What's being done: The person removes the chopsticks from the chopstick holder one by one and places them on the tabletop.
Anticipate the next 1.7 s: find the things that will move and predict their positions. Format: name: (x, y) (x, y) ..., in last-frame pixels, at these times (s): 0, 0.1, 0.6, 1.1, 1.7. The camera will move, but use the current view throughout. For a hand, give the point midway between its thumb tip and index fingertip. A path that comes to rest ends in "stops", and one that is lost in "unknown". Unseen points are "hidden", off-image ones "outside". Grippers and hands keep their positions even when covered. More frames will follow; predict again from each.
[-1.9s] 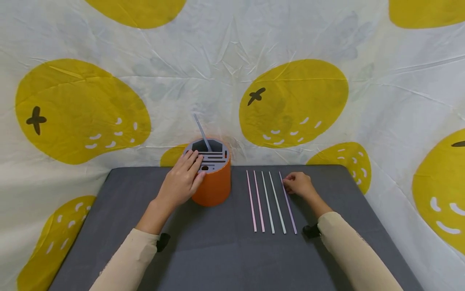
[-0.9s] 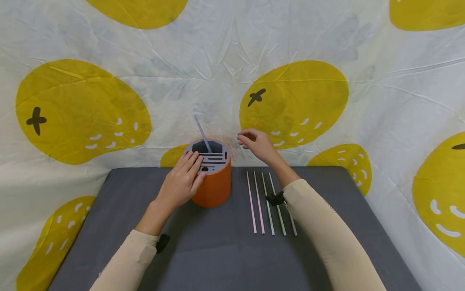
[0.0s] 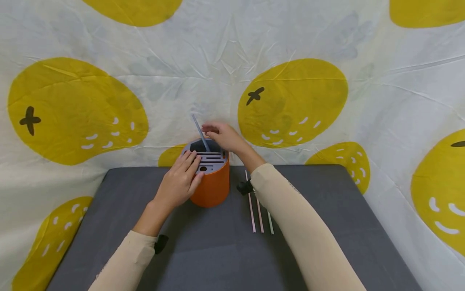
purple chopstick: (201, 133) (201, 133) (202, 133) (205, 131) (220, 118)
right hand: (207, 130) (206, 130) (205, 133) (208, 130) (223, 111)

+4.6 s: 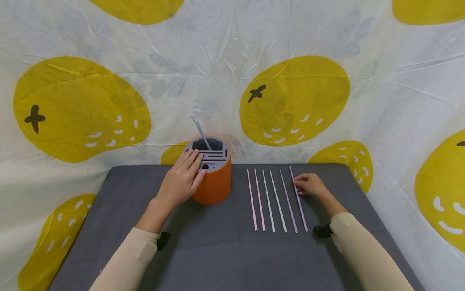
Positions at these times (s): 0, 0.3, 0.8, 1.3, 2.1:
right hand: (298, 183) (298, 185) (299, 183) (290, 167) (253, 141)

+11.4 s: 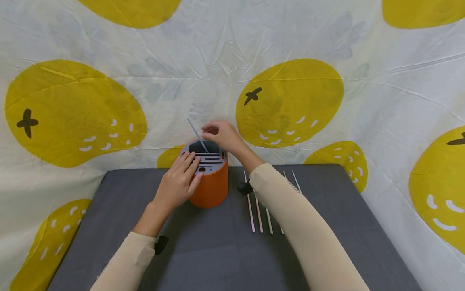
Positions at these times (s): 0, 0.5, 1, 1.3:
blue chopstick: (198, 135) (197, 135) (200, 131) (205, 124)
right hand: (206, 132) (200, 136) (202, 130) (206, 118)

